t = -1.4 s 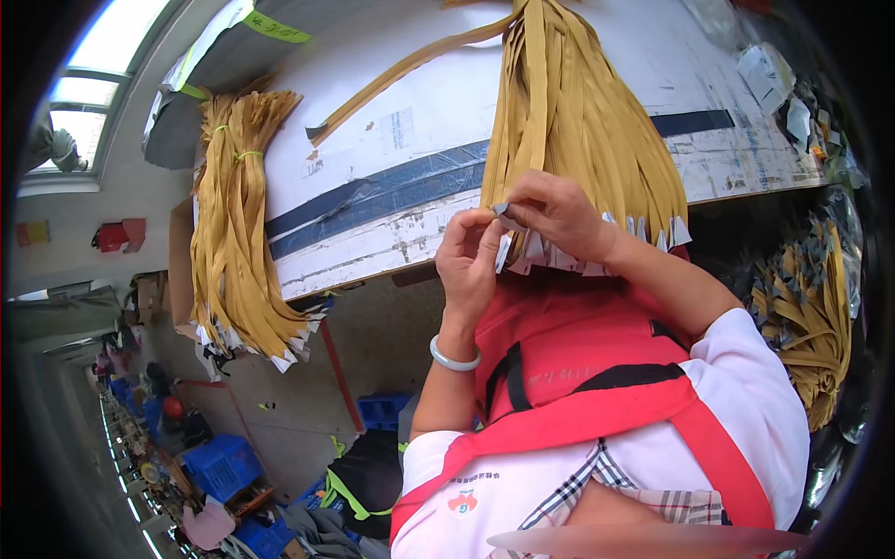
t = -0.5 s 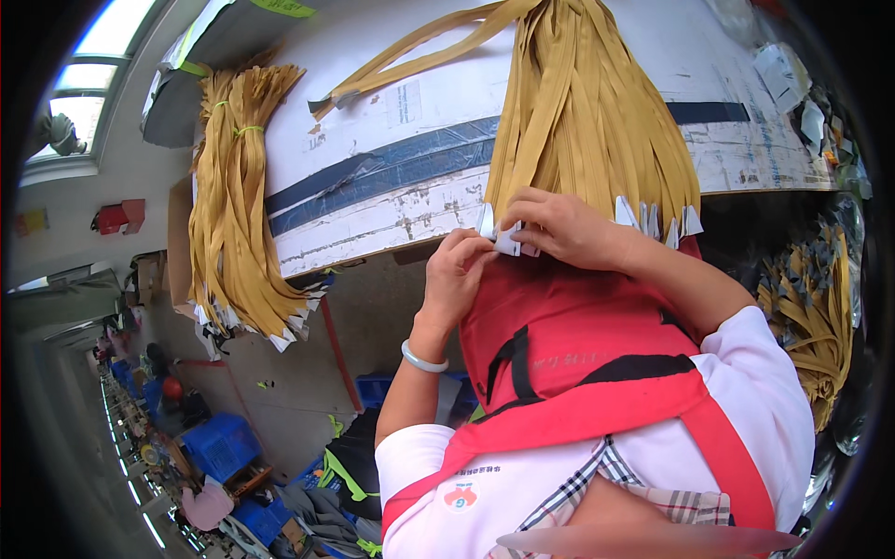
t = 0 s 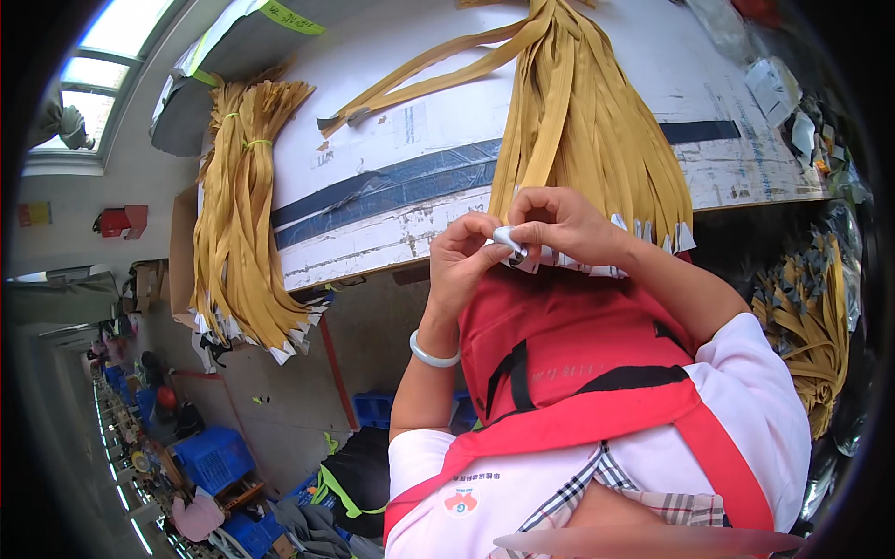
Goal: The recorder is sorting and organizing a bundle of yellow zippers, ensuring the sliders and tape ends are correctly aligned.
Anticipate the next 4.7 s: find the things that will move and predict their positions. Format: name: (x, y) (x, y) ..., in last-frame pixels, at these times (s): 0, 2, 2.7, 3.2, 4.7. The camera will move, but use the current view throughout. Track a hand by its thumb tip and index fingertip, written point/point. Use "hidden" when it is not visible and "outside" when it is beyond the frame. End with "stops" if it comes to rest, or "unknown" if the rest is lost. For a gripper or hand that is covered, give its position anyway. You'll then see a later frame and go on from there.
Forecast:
yellow zipper with grey tab: (548, 137) (457, 60) (457, 60) (457, 60) hidden
left hand: (507, 250)/(498, 235) (526, 243)/(513, 224) (519, 249)/(511, 232) (512, 232)/(502, 215) (432, 227)/(427, 212)
right hand: (515, 234)/(520, 236) (527, 239)/(528, 225) (529, 243)/(530, 236) (526, 219)/(530, 214) (554, 218)/(563, 225)

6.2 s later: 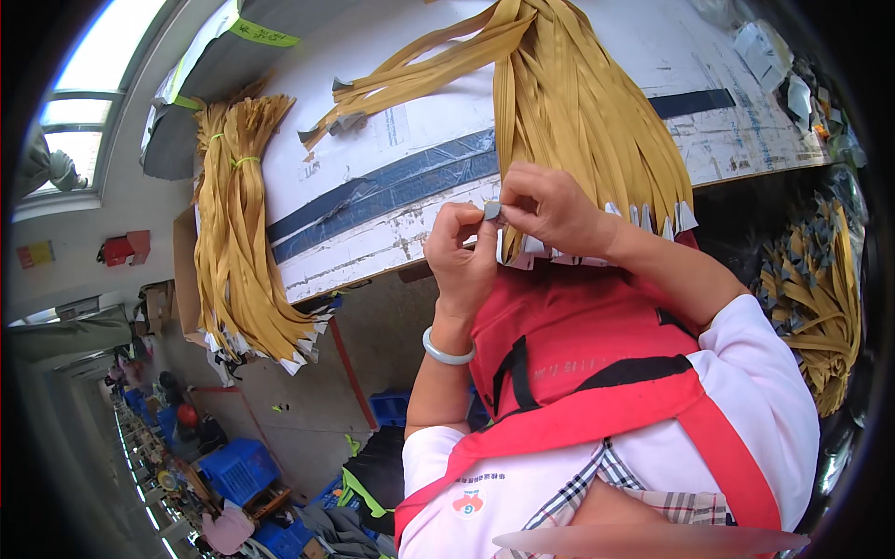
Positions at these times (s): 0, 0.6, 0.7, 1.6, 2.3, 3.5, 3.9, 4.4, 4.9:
yellow zipper with grey tab: hidden hidden hidden (543, 142) (536, 131) (532, 128) (403, 82) hidden hidden
left hand: (496, 221)/(488, 221) (504, 230)/(496, 233) (473, 222)/(463, 226) (551, 253)/(561, 240) (527, 244)/(524, 232) (518, 217)/(517, 215) (337, 215)/(326, 206) (523, 249)/(536, 239) (527, 221)/(519, 216)
right hand: (503, 216)/(511, 206) (513, 213)/(521, 217) (519, 197)/(526, 203) (571, 199)/(580, 202) (541, 238)/(539, 218) (540, 197)/(542, 205) (591, 159)/(597, 171) (554, 215)/(560, 216) (538, 217)/(534, 200)

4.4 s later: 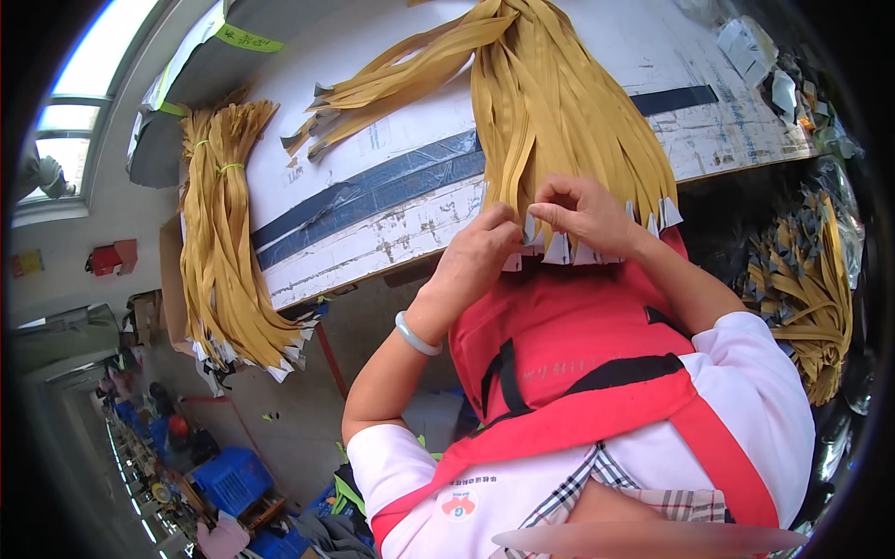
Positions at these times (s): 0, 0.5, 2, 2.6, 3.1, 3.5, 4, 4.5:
left hand: (504, 250)/(517, 239) (507, 221)/(498, 216) (478, 215)/(473, 213) (501, 272)/(500, 266) (489, 273)/(492, 265) (499, 258)/(493, 240) (489, 226)/(486, 224) (505, 241)/(497, 241)
right hand: (535, 214)/(541, 215) (518, 216)/(513, 200) (520, 203)/(530, 207) (510, 256)/(515, 248) (507, 268)/(504, 251) (504, 243)/(507, 238) (499, 222)/(506, 217) (511, 220)/(514, 223)

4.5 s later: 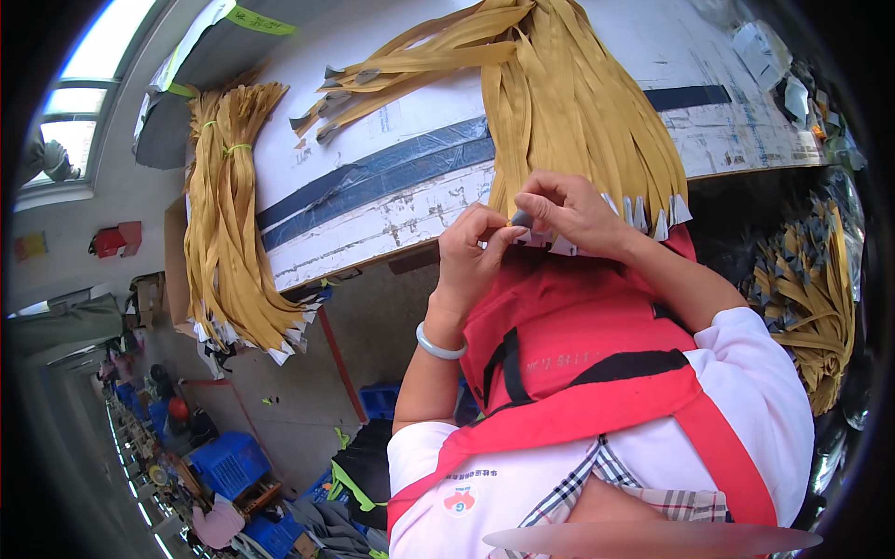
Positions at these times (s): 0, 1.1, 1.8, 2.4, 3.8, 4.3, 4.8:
yellow zipper with grey tab: hidden (519, 145) (519, 140) (520, 128) (511, 128) stops
left hand: (514, 229)/(506, 229) (539, 233)/(534, 221) (523, 244)/(521, 233) (521, 224)/(515, 213) (507, 206)/(501, 210) (508, 218)/(508, 194) (495, 208)/(492, 189)
right hand: (521, 208)/(524, 211) (554, 222)/(559, 215) (542, 226)/(541, 215) (528, 217)/(534, 208) (512, 206)/(523, 198) stops

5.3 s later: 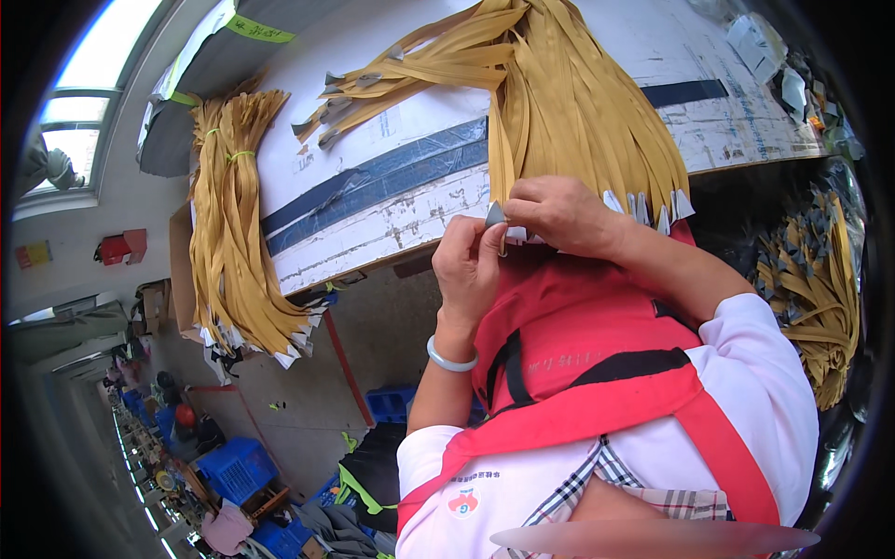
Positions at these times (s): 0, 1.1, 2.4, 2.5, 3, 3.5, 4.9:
yellow zipper with grey tab: (498, 134) (440, 54) hidden hidden hidden hidden hidden
yellow zipper with grey tab: hidden (511, 147) (509, 109) (511, 105) (513, 113) (513, 125) hidden
left hand: (494, 224)/(492, 232) (491, 238)/(478, 232) (523, 239)/(519, 224) (528, 233)/(523, 221) (507, 204)/(502, 198) (501, 218)/(490, 222) (507, 249)/(498, 229)
right hand: (521, 222)/(518, 213) (534, 217)/(538, 213) (534, 218)/(538, 215) (532, 217)/(535, 211) (519, 195)/(525, 189) (529, 191)/(539, 200) (509, 233)/(511, 228)

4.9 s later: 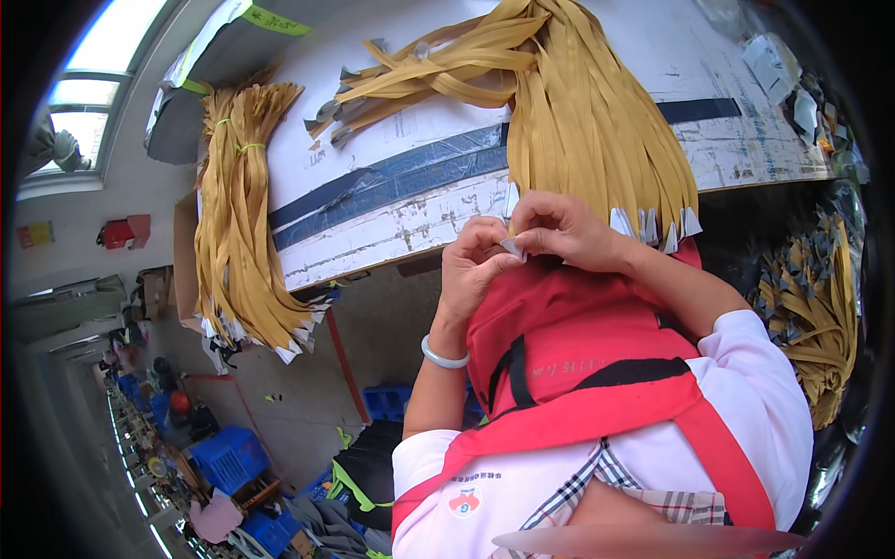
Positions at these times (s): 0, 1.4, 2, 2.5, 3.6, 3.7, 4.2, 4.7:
yellow zipper with grey tab: hidden hidden (523, 126) (522, 111) (524, 106) (522, 103) (525, 112) hidden
left hand: (518, 258)/(509, 237) (482, 230)/(475, 231) (510, 216)/(517, 202) (510, 197)/(503, 195) (503, 182)/(498, 158) (502, 189)/(499, 158) (516, 198)/(509, 196) (350, 184)/(339, 181)
right hand: (521, 242)/(523, 237) (536, 205)/(544, 213) (538, 213)/(543, 212) (520, 199)/(522, 192) (519, 174)/(524, 168) (525, 176)/(526, 168) (520, 183)/(528, 187) (561, 180)/(567, 182)

